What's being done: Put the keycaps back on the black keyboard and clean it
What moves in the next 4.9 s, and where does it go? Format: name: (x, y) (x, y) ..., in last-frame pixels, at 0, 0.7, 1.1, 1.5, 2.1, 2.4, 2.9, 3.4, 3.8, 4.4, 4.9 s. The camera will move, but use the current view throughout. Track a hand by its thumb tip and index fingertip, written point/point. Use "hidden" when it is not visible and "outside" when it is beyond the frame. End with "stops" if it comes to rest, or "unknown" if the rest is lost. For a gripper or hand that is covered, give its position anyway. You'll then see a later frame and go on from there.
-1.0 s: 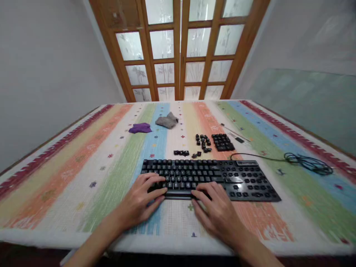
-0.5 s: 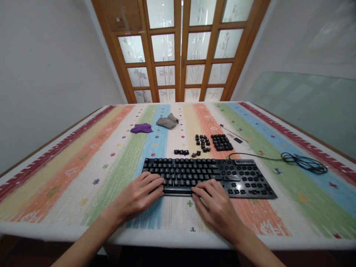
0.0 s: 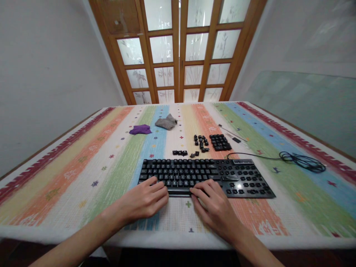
black keyboard: (204, 178) (204, 178) (204, 178) (204, 178) (204, 178) (204, 178) (200, 178) (193, 179) (181, 180) stops
left hand: (167, 198)/(165, 199) (168, 193)/(169, 194) (175, 189)/(176, 184) (175, 192)/(179, 167) (177, 192)/(184, 173) (176, 188)/(181, 170) (177, 188)/(179, 165) (170, 185)/(175, 164) (171, 175)/(171, 161) stops
right hand: (195, 194)/(189, 193) (197, 197)/(189, 195) (197, 196)/(189, 194) (197, 195)/(190, 194) (195, 194)/(187, 196) (194, 190)/(188, 188) (232, 168)/(237, 160) (227, 169)/(231, 162) (212, 170)/(214, 164) (176, 153)/(175, 154) (176, 151)/(173, 151)

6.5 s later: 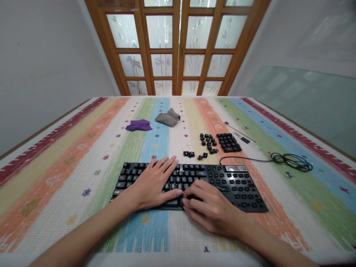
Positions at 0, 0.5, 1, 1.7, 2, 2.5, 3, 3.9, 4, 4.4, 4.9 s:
black keycap: (205, 155) (205, 155) (205, 155) (205, 155) (205, 155) (205, 155) (205, 155) (205, 155) (205, 155) (205, 155) (199, 165)
right hand: (187, 203)/(186, 211) (188, 206)/(183, 208) (188, 206)/(183, 208) (187, 207)/(182, 208) (187, 204)/(184, 210) (185, 207)/(184, 210) (183, 207)/(185, 210) (209, 158)/(206, 157) (209, 157)/(205, 154) (207, 157)/(204, 156) (201, 167)/(198, 166)

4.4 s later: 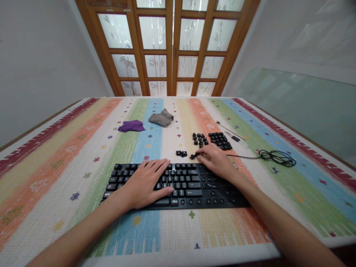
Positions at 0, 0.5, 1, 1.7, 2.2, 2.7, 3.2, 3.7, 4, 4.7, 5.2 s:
black keycap: (197, 154) (190, 164) (180, 187) (180, 187) (180, 187) (181, 186) (182, 186) (184, 185) (183, 185) (185, 185) (187, 179)
right hand: (199, 156)/(196, 155) (192, 166)/(189, 165) (185, 188)/(178, 188) (184, 189)/(176, 187) (186, 189)/(179, 188) (184, 189)/(181, 188) (183, 190)/(184, 185) (183, 189)/(185, 185) (183, 188)/(183, 185) (183, 188)/(185, 184) (189, 182)/(188, 180)

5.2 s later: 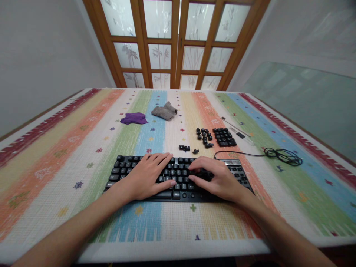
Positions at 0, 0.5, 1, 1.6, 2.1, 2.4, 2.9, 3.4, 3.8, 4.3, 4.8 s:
black keycap: (190, 173) (203, 161) (216, 150) (201, 162) (186, 190) (183, 191) (183, 193) (185, 191) (189, 187) (184, 193) (184, 195)
right hand: (191, 176)/(191, 174) (205, 163)/(205, 161) (216, 152)/(213, 149) (203, 165)/(197, 162) (184, 197)/(185, 192) (184, 195)/(180, 192) (186, 196)/(181, 194) (188, 193)/(183, 191) (190, 192)/(185, 182) (184, 199)/(182, 193) (187, 199)/(179, 196)

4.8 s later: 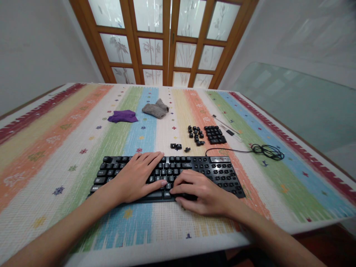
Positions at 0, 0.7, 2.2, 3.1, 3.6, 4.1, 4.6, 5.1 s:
black keycap: (175, 195) (175, 195) (181, 189) (178, 195) (178, 192) (186, 179) (204, 163) (180, 186)
right hand: (178, 198)/(170, 197) (178, 198)/(172, 198) (185, 190)/(177, 192) (182, 196)/(176, 198) (183, 194)/(177, 195) (189, 180)/(186, 178) (205, 166)/(205, 162) (184, 189)/(179, 186)

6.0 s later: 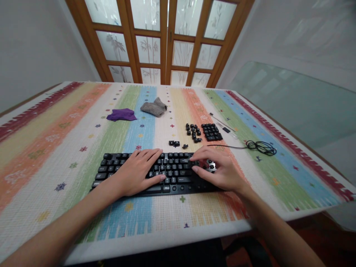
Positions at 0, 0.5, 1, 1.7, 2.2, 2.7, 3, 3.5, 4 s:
black keycap: (191, 164) (201, 184) stops
black keycap: (196, 141) (196, 141) (196, 141) (196, 141) (196, 141) (196, 141) (196, 142) (204, 166) (206, 187)
right hand: (194, 166)/(191, 163) (205, 185)/(200, 184) (205, 187)/(202, 193) (200, 189)/(200, 197) (201, 143)/(198, 144) (197, 143)/(196, 144) (196, 143)/(194, 143) (207, 168)/(206, 165) (209, 188)/(204, 188)

